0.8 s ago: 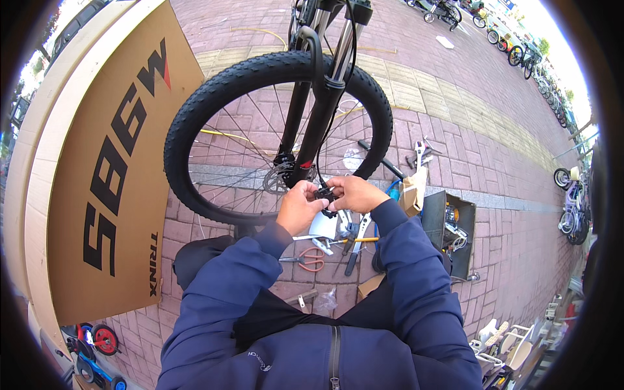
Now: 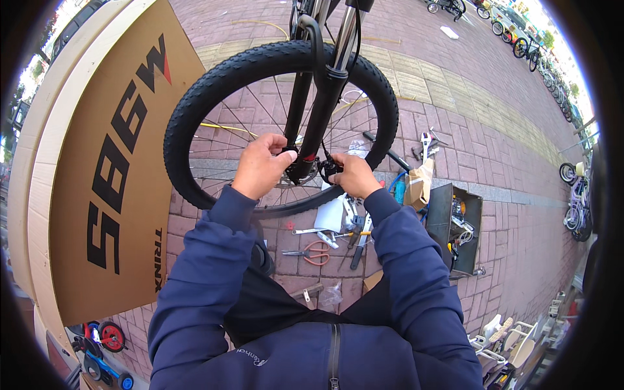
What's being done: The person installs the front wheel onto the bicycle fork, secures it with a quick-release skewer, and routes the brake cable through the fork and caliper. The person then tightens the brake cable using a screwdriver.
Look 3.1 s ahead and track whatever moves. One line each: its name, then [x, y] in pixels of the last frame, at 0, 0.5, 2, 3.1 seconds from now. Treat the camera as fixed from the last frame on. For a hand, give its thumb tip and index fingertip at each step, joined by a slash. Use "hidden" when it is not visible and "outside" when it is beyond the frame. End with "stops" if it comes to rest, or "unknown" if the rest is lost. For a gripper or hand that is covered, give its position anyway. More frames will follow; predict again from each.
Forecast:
black disc brake caliper with cable: [330, 170] [337, 159] [339, 166] [327, 163]
left hand: [294, 155]/[286, 143] [301, 152]/[290, 143] [289, 141]/[280, 138] [290, 146]/[281, 140]
right hand: [332, 178]/[330, 162] [340, 169]/[339, 149] [343, 172]/[342, 159] [333, 169]/[329, 155]

